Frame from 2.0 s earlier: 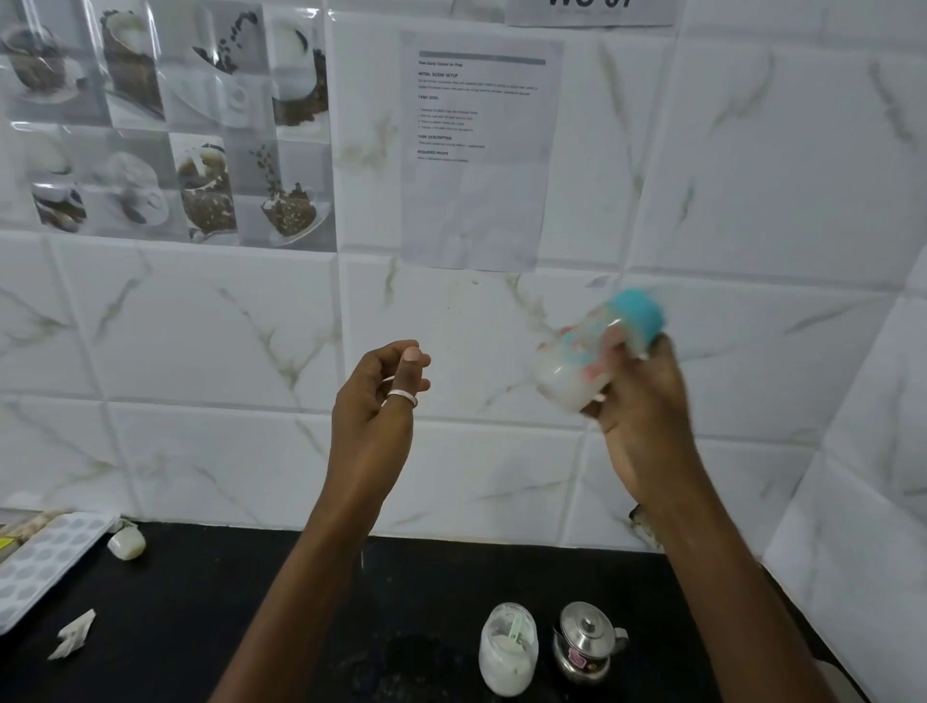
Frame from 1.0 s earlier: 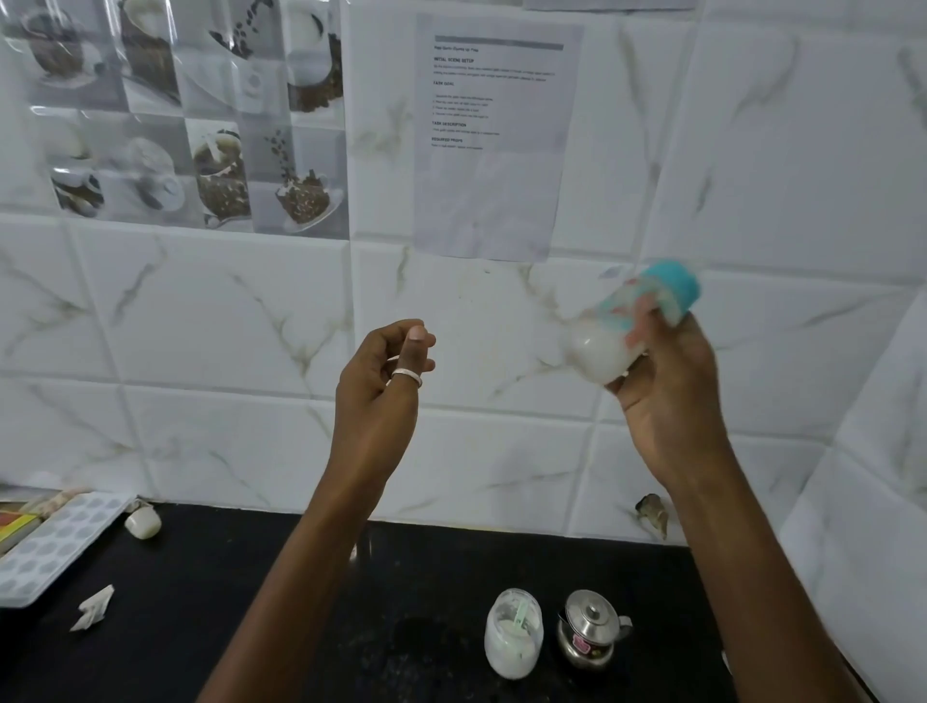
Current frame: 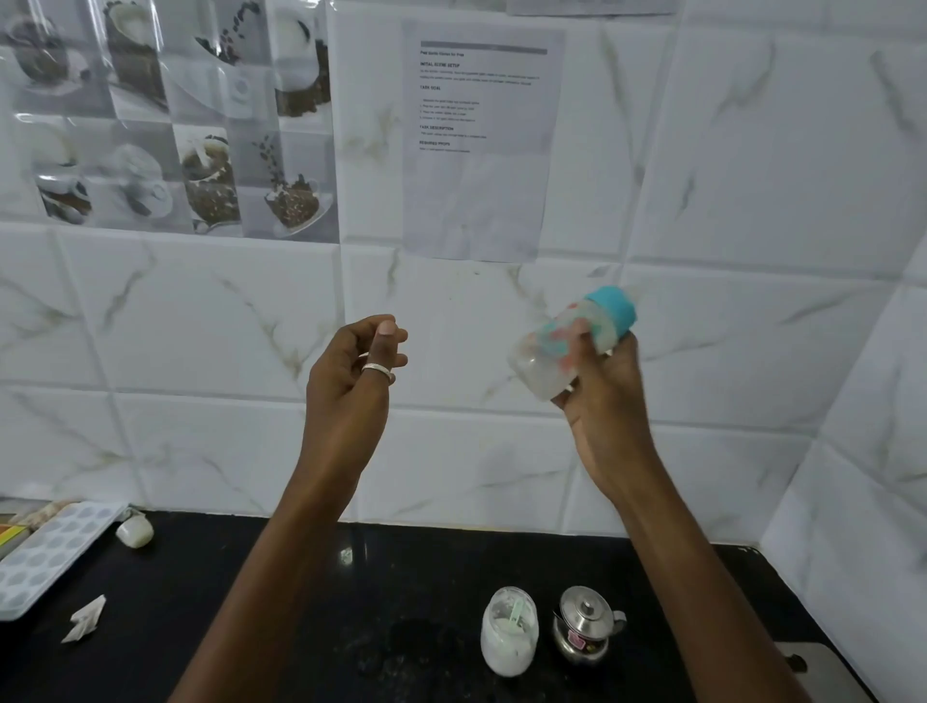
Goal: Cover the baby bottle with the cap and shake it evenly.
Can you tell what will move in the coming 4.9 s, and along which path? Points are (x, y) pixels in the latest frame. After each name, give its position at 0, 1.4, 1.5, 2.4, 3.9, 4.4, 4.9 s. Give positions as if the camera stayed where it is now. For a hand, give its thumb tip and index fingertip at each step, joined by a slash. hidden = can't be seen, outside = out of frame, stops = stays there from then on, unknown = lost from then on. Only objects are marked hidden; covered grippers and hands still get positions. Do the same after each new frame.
baby bottle with blue collar: (572, 344) (490, 393) (512, 373) (495, 371) (453, 414) (402, 521) (391, 612)
left hand: (380, 323)/(398, 320) (398, 339)/(413, 335) (402, 340)/(419, 337) (406, 331)/(422, 330) (467, 410)/(447, 375) (410, 532)/(396, 494) (389, 631)/(388, 589)
right hand: (572, 323)/(575, 311) (484, 370)/(496, 354) (517, 346)/(520, 336) (498, 346)/(506, 332) (436, 419)/(461, 374) (388, 545)/(405, 492) (380, 641)/(400, 586)

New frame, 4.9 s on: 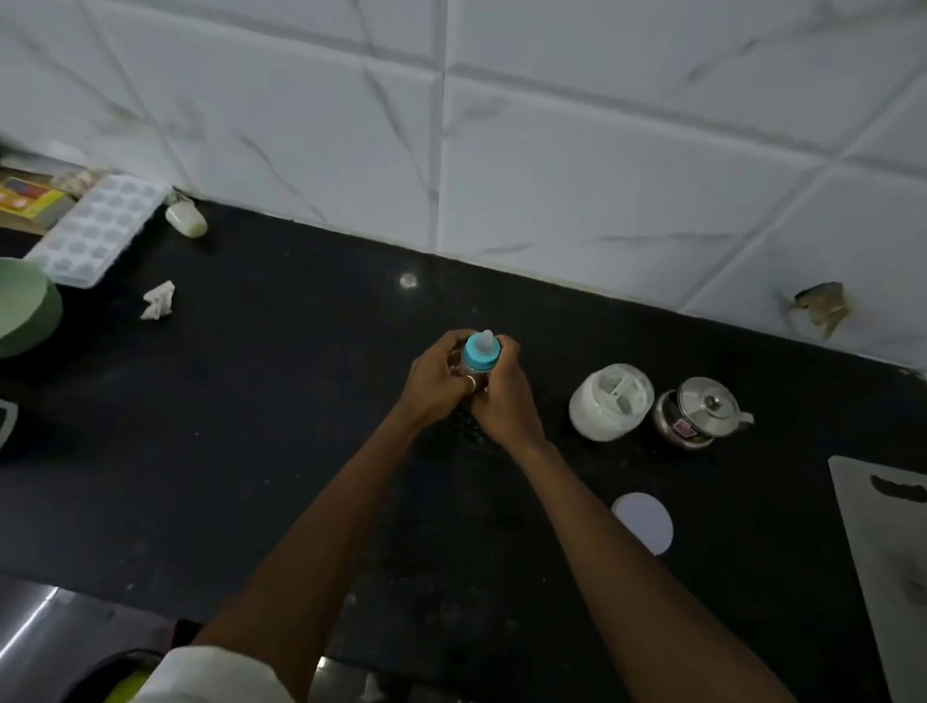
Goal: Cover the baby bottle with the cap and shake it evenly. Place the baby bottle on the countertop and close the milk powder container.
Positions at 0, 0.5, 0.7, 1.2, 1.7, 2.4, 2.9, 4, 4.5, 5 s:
clear milk powder jar: (610, 401) (610, 401) (610, 401) (610, 401) (610, 401) (610, 401) (604, 406) (647, 218) (612, 185) (626, 205)
round lavender lid: (642, 523) (642, 523) (642, 523) (642, 523) (637, 524) (647, 490) (659, 391) (731, 158) (676, 134) (663, 144)
left hand: (476, 381)/(476, 339) (470, 393)/(463, 335) (480, 393)/(437, 340) (544, 445)/(507, 406) (600, 469)/(557, 420) (593, 465)/(550, 414) (625, 456)/(612, 387) (693, 285)/(660, 173) (651, 247)/(631, 151) (674, 256)/(657, 129)
right hand: (464, 387)/(491, 339) (458, 399)/(494, 342) (465, 398)/(511, 345) (581, 429)/(610, 386) (618, 547)/(648, 497) (634, 516)/(663, 463) (653, 415)/(685, 360) (767, 214)/(704, 105) (705, 180)/(639, 75) (653, 120)/(691, 97)

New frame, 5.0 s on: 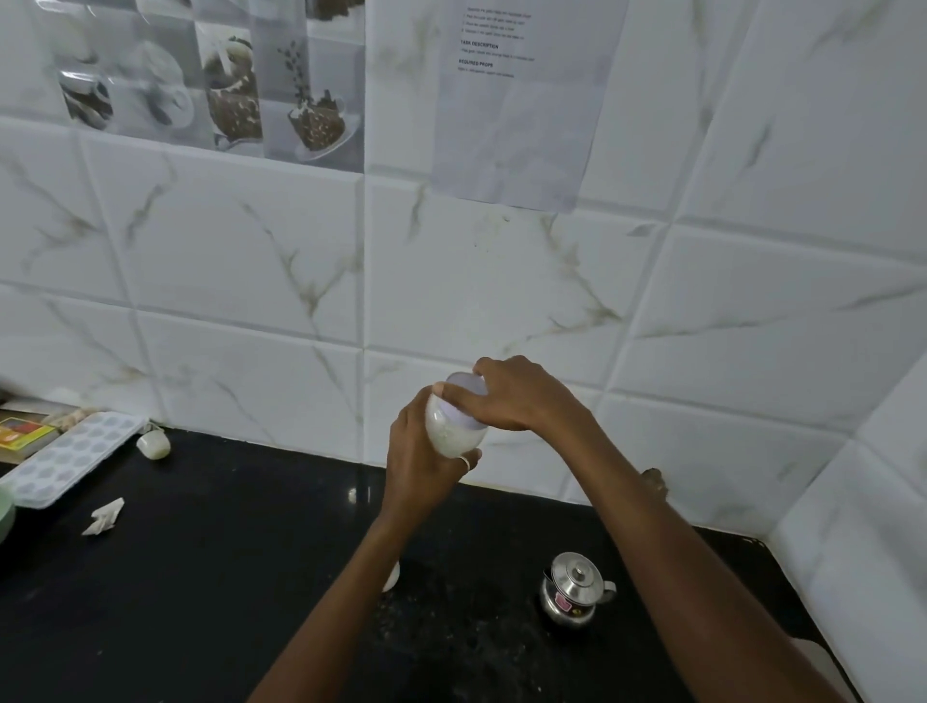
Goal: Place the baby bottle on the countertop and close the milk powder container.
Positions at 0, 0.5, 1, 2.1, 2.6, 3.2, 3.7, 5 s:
clear milk powder jar: (453, 425) (448, 424) (455, 418) (468, 407) (480, 418) (482, 423) (480, 426) (498, 469)
round lavender lid: (465, 393) (467, 402) (467, 385) (490, 389) (503, 384) (501, 392) (502, 393) (511, 440)
left hand: (481, 453)/(453, 388) (456, 461)/(463, 382) (485, 450)/(457, 385) (493, 447)/(484, 371) (516, 455)/(485, 383) (528, 455)/(504, 397) (504, 469)/(491, 393) (519, 485)/(500, 428)
right hand: (441, 387)/(478, 370) (468, 433)/(434, 372) (438, 379)/(487, 369) (476, 420)/(463, 352) (476, 372)/(530, 384) (474, 386)/(497, 362) (474, 404)/(494, 362) (479, 454)/(521, 426)

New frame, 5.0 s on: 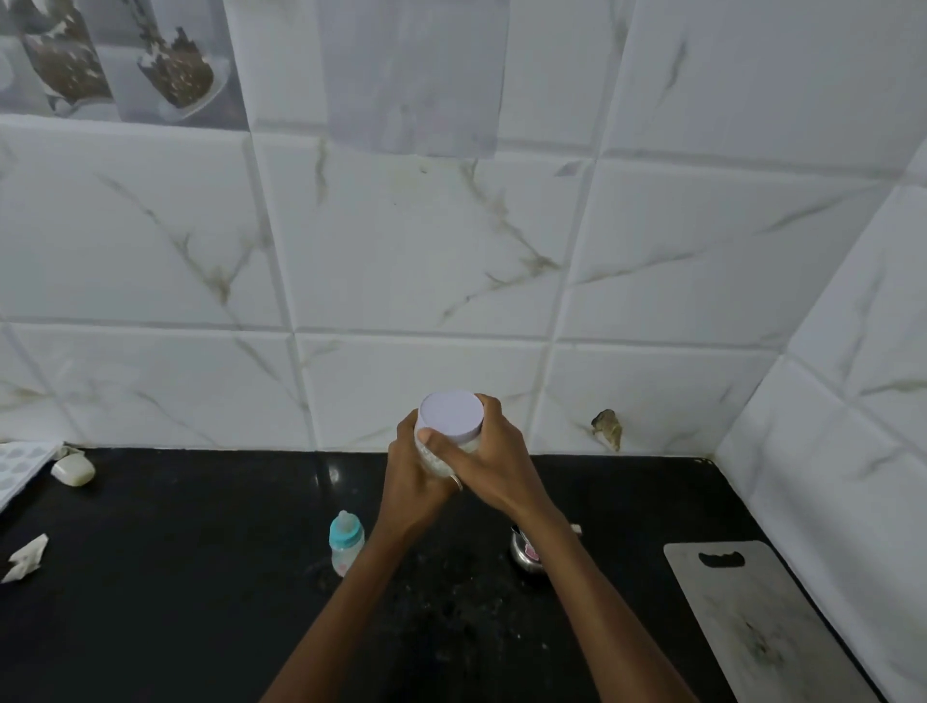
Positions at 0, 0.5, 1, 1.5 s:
clear milk powder jar: (446, 442) (455, 518) (451, 538) (453, 546)
round lavender lid: (452, 413) (458, 496) (452, 518) (454, 526)
left hand: (470, 455)/(442, 400) (471, 533)/(444, 490) (465, 549)/(440, 502) (466, 558)/(436, 518)
right hand: (422, 431)/(466, 394) (435, 513)/(470, 478) (429, 538)/(462, 502) (431, 547)/(463, 509)

